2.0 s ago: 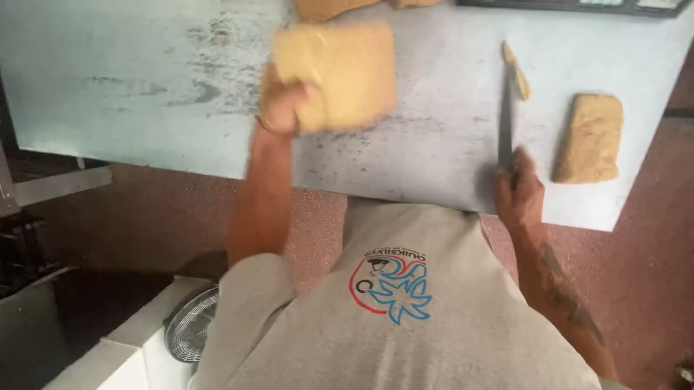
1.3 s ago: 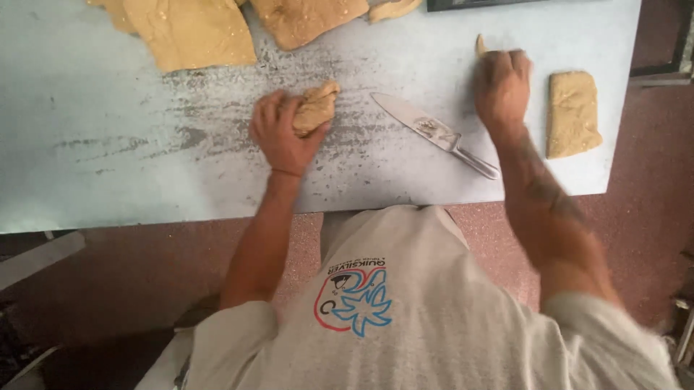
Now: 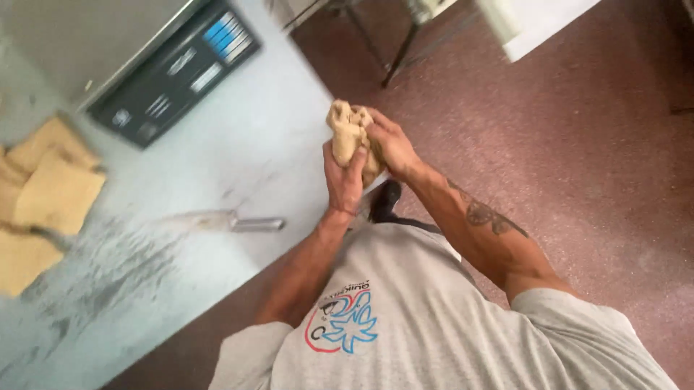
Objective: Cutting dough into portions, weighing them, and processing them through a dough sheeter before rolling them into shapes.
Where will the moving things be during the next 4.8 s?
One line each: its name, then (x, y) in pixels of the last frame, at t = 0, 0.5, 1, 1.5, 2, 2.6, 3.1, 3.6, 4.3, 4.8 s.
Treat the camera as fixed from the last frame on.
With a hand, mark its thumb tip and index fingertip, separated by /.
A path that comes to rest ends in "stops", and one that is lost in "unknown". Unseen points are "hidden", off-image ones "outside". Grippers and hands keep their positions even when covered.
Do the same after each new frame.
large piece of dough: (354, 136) (617, 4) outside outside outside outside outside outside outside outside
left hand: (366, 146)/(345, 136) outside outside outside outside outside outside outside outside outside
right hand: (361, 124)/(350, 108) outside outside outside outside outside outside outside outside outside

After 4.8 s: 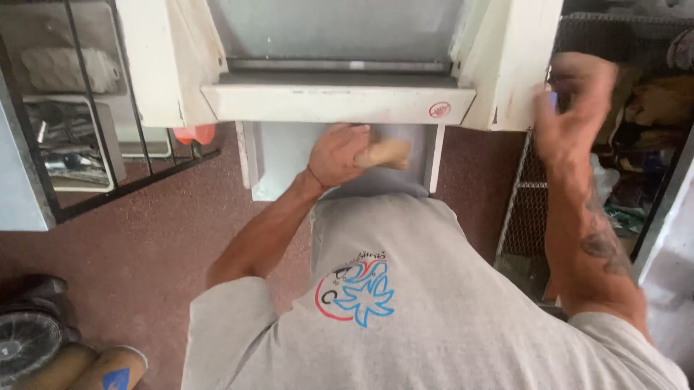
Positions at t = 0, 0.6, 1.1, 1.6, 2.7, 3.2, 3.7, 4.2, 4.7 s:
large piece of dough: (382, 155) (328, 40) (347, 54) (338, 153) (344, 49) (354, 151) (329, 139) outside (357, 43)
blue-handled sheeter lever: (551, 100) (551, 100) (551, 100) (545, 99) (544, 116) (544, 116) (544, 116) (555, 99) (556, 101)
left hand: (372, 158)/(364, 150) (339, 150)/(339, 149) (332, 112)/(318, 97) (347, 148)/(335, 134) (275, 134)/(268, 128) (321, 141)/(310, 123) (325, 136)/(303, 113) (330, 8)/outside (343, 138)/(339, 129)
right hand: (524, 106)/(544, 66) (364, 23)/(349, 2) (577, 82)/(586, 66) (542, 109)/(548, 100) (342, 132)/(341, 123) (364, 184)/(356, 176) (508, 127)/(542, 122) (535, 107)/(548, 101) (530, 100)/(550, 98)

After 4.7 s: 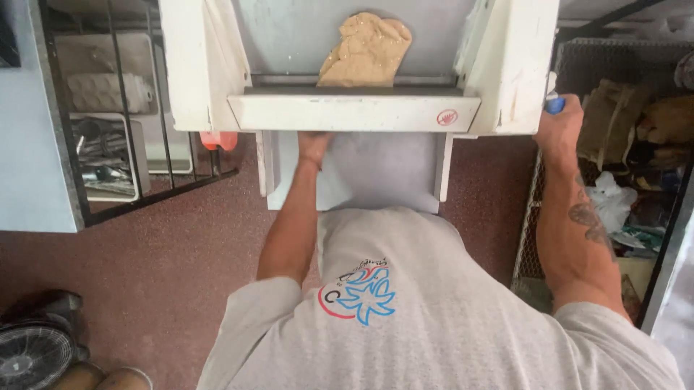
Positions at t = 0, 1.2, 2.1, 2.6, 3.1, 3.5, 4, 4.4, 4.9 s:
large piece of dough: (364, 54) (354, 35) (362, 145) (370, 174) (372, 161) outside (367, 45) (375, 76) (348, 150)
blue-handled sheeter lever: (554, 104) (544, 122) (544, 122) (544, 122) (544, 122) (548, 108) (559, 100) (563, 99) (550, 109)
left hand: (351, 142)/(347, 134) (374, 11)/outside (339, 121)/(337, 114) (347, 146)/(348, 134) (364, 172)/(361, 158) outside (391, 158)/(374, 158) (363, 126)/(351, 123) (330, 99)/(304, 112)
right hand: (530, 105)/(549, 103) (411, 161)/(408, 170) (366, 208)/(362, 197) (382, 222)/(371, 215) (439, 178)/(438, 182) (545, 116)/(548, 104) (542, 106)/(554, 100) (542, 104)/(559, 100) (527, 99)/(564, 93)

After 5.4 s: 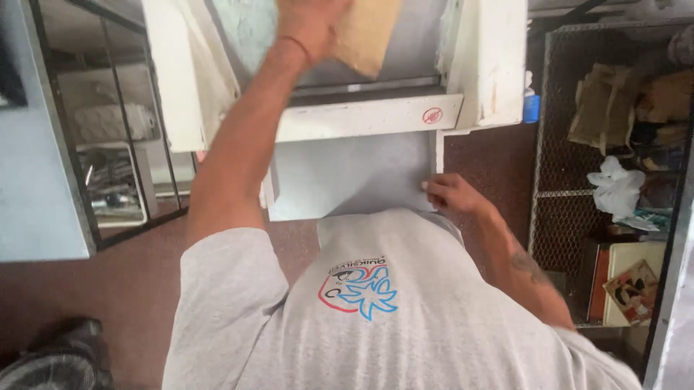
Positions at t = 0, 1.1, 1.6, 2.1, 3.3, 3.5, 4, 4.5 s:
large piece of dough: (358, 30) (363, 158) (210, 309) outside outside outside outside outside
left hand: (336, 27)/(343, 11) (355, 180)/(352, 179) (204, 305)/(199, 288) outside outside outside outside outside
right hand: (425, 185)/(425, 193) (399, 197)/(396, 194) (250, 198)/(216, 180) (118, 190)/(121, 186) outside outside outside outside

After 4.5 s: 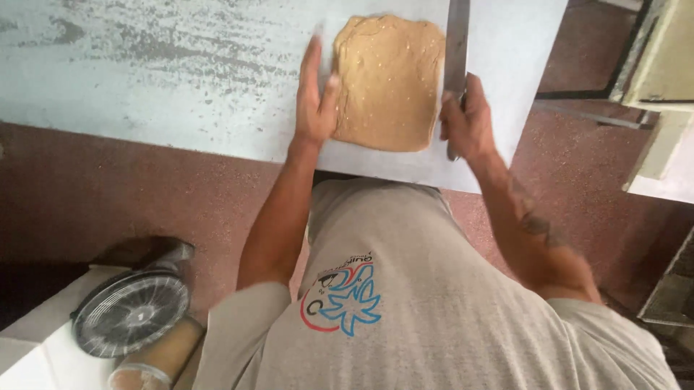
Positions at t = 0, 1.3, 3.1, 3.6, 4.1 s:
steel kitchen knife: (455, 67) (375, 29) (471, 156) (470, 158) (473, 163)
large piece of dough: (387, 83) (389, 97) outside outside hidden
left hand: (332, 77)/(316, 37) (394, 27)/(407, 29) unknown
right hand: (451, 92)/(450, 93) (384, 103)/(402, 64) (439, 173)/(486, 162) (440, 172)/(479, 158) (444, 171)/(479, 159)

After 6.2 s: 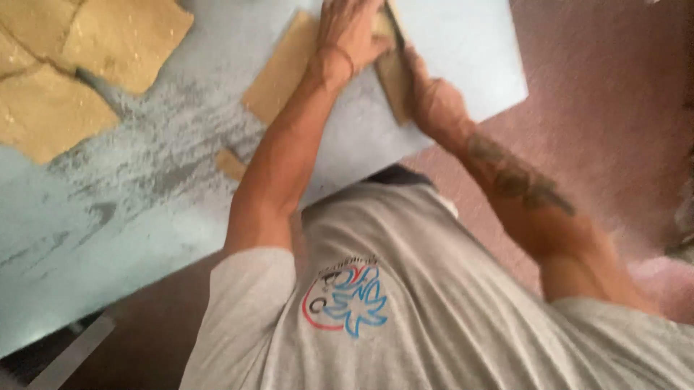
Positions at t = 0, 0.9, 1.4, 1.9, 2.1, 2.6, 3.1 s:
steel kitchen knife: (401, 38) (435, 47) (382, 25) (416, 112) (422, 70) (515, 74) (448, 78)
long dough strip: hidden (398, 68) (386, 55) (384, 68) (391, 67) (419, 31) (433, 7)
thin dough strip: hidden outside outside outside outside (434, 4) outside
thin dough strip: hidden hidden hidden (395, 42) (404, 21) (427, 13) outside
right hand: (418, 91)/(415, 50) (451, 91)/(450, 49) (396, 82)/(387, 35) (437, 152)/(427, 113) (436, 96)/(421, 66) (505, 108)/(540, 59) (470, 106)/(462, 85)

